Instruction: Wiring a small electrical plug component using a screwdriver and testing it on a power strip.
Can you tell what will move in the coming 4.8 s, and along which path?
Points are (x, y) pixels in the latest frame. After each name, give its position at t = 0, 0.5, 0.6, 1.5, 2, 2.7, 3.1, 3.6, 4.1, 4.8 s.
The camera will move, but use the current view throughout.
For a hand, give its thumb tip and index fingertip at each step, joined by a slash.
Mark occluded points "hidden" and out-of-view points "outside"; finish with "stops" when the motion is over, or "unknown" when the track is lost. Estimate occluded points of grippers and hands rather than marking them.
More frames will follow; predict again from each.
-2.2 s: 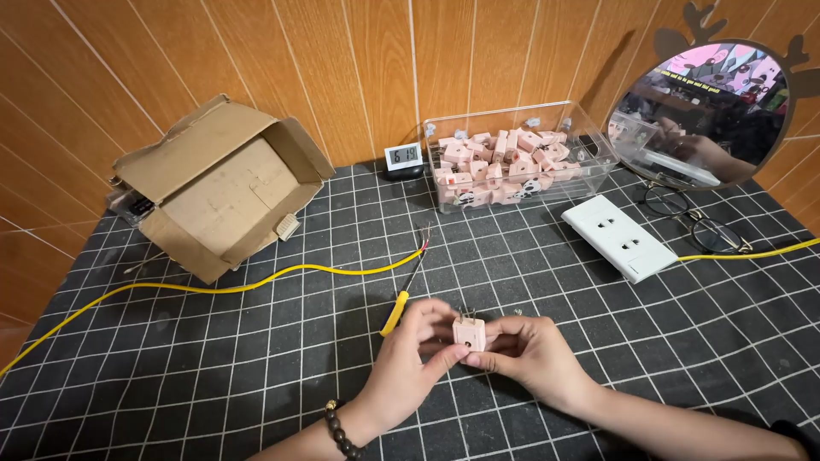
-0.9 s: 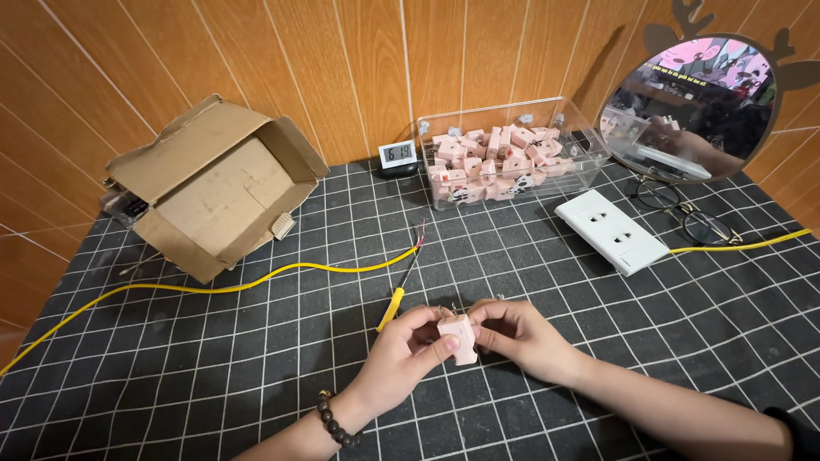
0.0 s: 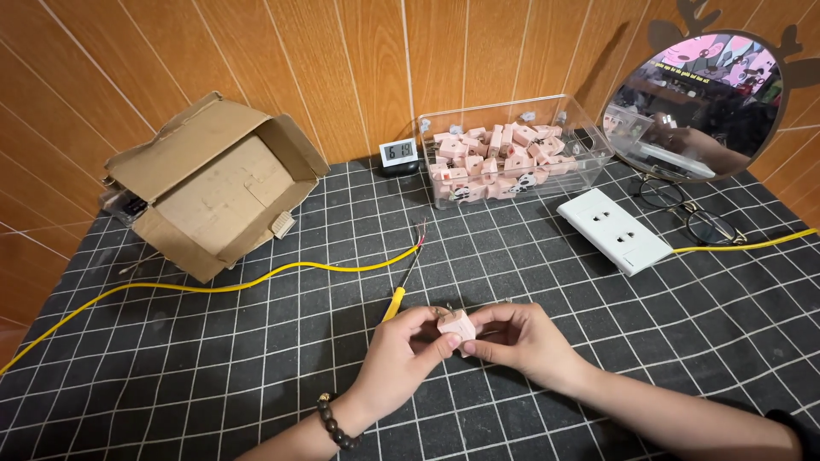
pink electrical plug: (456, 328) (492, 289) (500, 279) (506, 271) (502, 275) (497, 277) stops
yellow and blue screwdriver: (401, 289) (401, 289) (403, 286) (438, 307) (437, 306) (436, 301) stops
left hand: (459, 339)/(459, 323) (409, 308)/(401, 271) (399, 311)/(402, 281) (437, 325)/(432, 302) (436, 320)/(434, 303) (426, 317)/(438, 301) (425, 314)/(428, 289) (430, 316)/(437, 299) (417, 303)/(428, 296) (417, 310)/(429, 302)
right hand: (464, 352)/(455, 329) (492, 305)/(491, 294) (498, 290)/(502, 286) (505, 288)/(505, 280) (497, 295)/(505, 286) (493, 299)/(501, 287) stops

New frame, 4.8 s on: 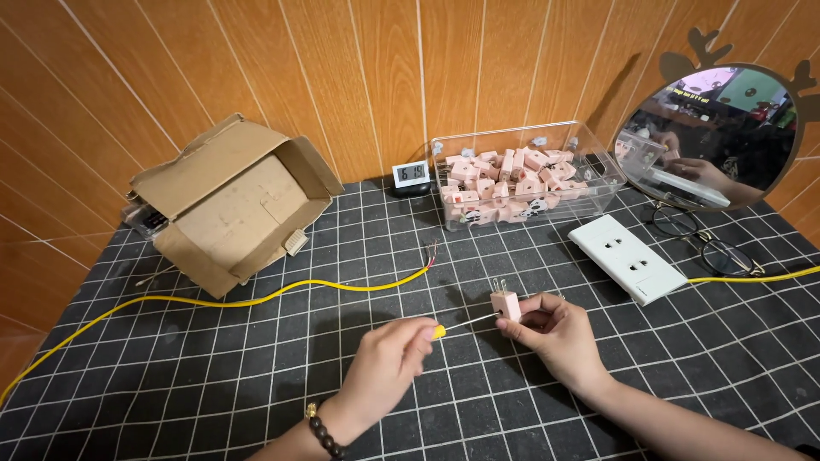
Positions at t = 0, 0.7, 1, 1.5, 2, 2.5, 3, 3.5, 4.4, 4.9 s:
yellow and blue screwdriver: (441, 330) (441, 333) (444, 334) (443, 333) (445, 330) (446, 330) (442, 323) (439, 326) (448, 337) (422, 319)
left hand: (426, 337)/(439, 329) (428, 336)/(433, 321) (447, 352)/(444, 324) (433, 341)/(436, 328) (440, 342)/(444, 323) (442, 345)/(448, 331) (437, 338)/(444, 329) (428, 334)/(438, 321) (443, 351)/(440, 332) (433, 340)/(422, 323)
right hand: (502, 327)/(509, 315) (503, 327)/(511, 315) (501, 328)/(511, 314) (503, 326)/(512, 315) (504, 325)/(513, 314) (503, 325)/(512, 314) (503, 326)/(513, 314) (505, 322)/(508, 300) (515, 315)/(507, 293) (514, 311)/(504, 290)

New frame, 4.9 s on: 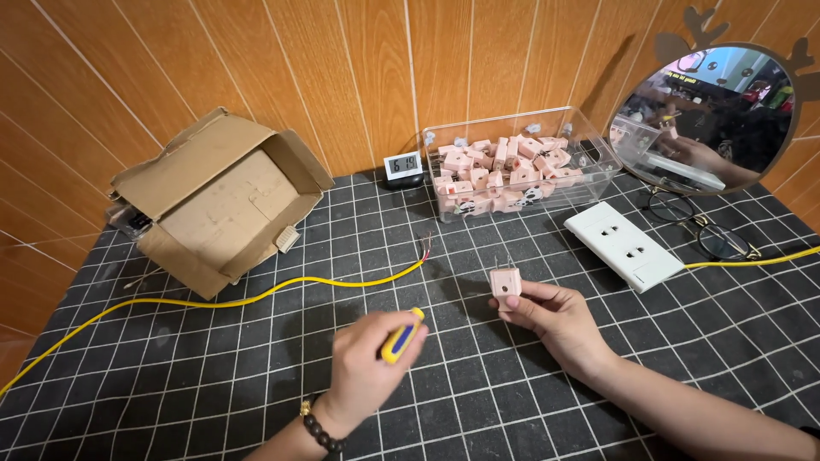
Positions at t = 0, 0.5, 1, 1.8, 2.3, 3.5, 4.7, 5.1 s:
yellow and blue screwdriver: (416, 315) (393, 311) (394, 313) (394, 312) (421, 320) (434, 341) (442, 334) (444, 332)
left hand: (428, 336)/(417, 320) (400, 317)/(396, 306) (401, 314)/(398, 310) (402, 314)/(403, 311) (427, 335)/(425, 318) (441, 361)/(432, 339) (438, 348)/(437, 331) (443, 346)/(439, 327)
right hand: (510, 303)/(500, 282) (510, 303)/(500, 288) (509, 303)/(498, 292) (509, 303)/(499, 291) (510, 300)/(498, 290) (510, 300)/(497, 290) (508, 305)/(507, 296) (505, 310)/(507, 297)

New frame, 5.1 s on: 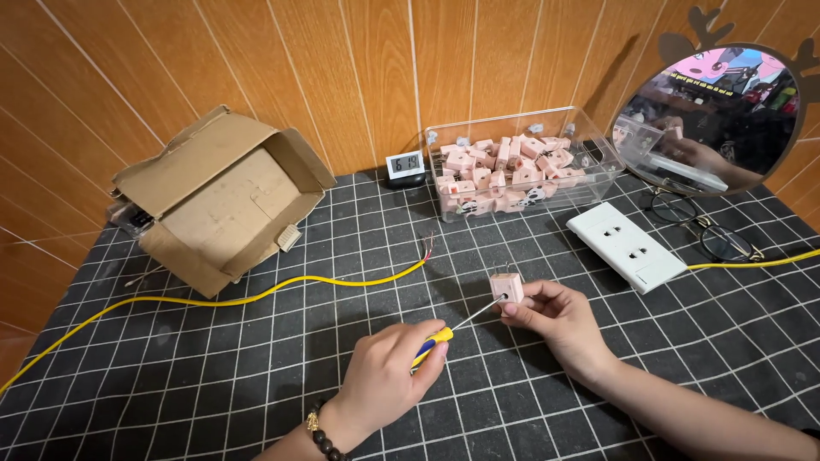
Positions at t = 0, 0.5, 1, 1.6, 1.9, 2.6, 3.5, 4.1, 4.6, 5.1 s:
yellow and blue screwdriver: (447, 332) (442, 339) (437, 336) (448, 327) (445, 321) (425, 308) (447, 328) (439, 321) (441, 318) (435, 323)
left hand: (445, 346)/(442, 326) (434, 322)/(459, 331) (429, 336)/(423, 303) (446, 355)/(437, 310) (440, 338)/(445, 319) (410, 313)/(418, 302) (422, 324)/(426, 372) (420, 329)/(430, 304) (433, 335)/(443, 321) (424, 331)/(426, 315)
right hand: (507, 311)/(509, 297) (511, 323)/(523, 297) (502, 322)/(504, 303) (508, 316)/(515, 300) (510, 312)/(515, 298) (512, 309)/(506, 285) (517, 308)/(512, 279) (512, 318)/(512, 290) stops

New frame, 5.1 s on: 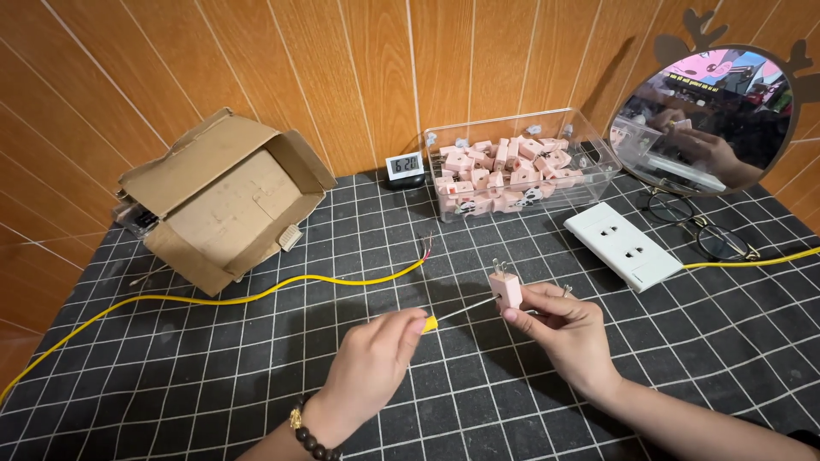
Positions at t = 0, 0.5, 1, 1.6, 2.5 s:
pink electrical plug: (505, 291) (502, 290) (510, 291) (401, 252) (309, 158)
left hand: (422, 329)/(424, 314) (437, 342)/(445, 326) (420, 328)/(425, 312) (391, 266)/(392, 263) (249, 159)/(239, 142)
right hand: (508, 320)/(509, 291) (504, 320)/(503, 293) (511, 306)/(504, 288) (476, 371)/(467, 321) (475, 362)/(463, 350)

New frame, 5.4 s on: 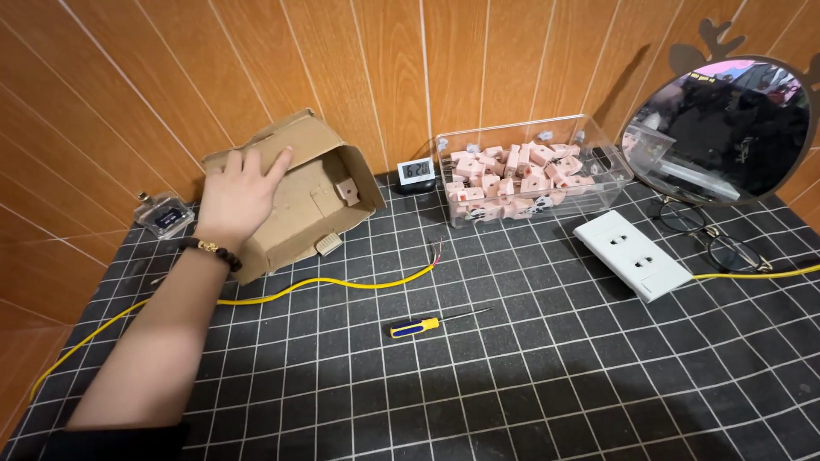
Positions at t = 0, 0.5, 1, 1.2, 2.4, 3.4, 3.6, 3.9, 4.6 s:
yellow and blue screwdriver: (436, 321) (436, 321) (432, 323) (434, 324) (425, 316) (446, 339) (446, 341) (443, 339) (439, 327)
pink electrical plug: hidden hidden hidden hidden (512, 295) (508, 303) (505, 307) stops
left hand: (265, 175)/(286, 151) (324, 208)/(325, 170) (434, 356)/(440, 321) (430, 353)/(440, 322) (417, 328)/(423, 300) (441, 351)/(444, 330) (442, 353)/(443, 334) (438, 352)/(440, 333) (424, 336)/(436, 318)

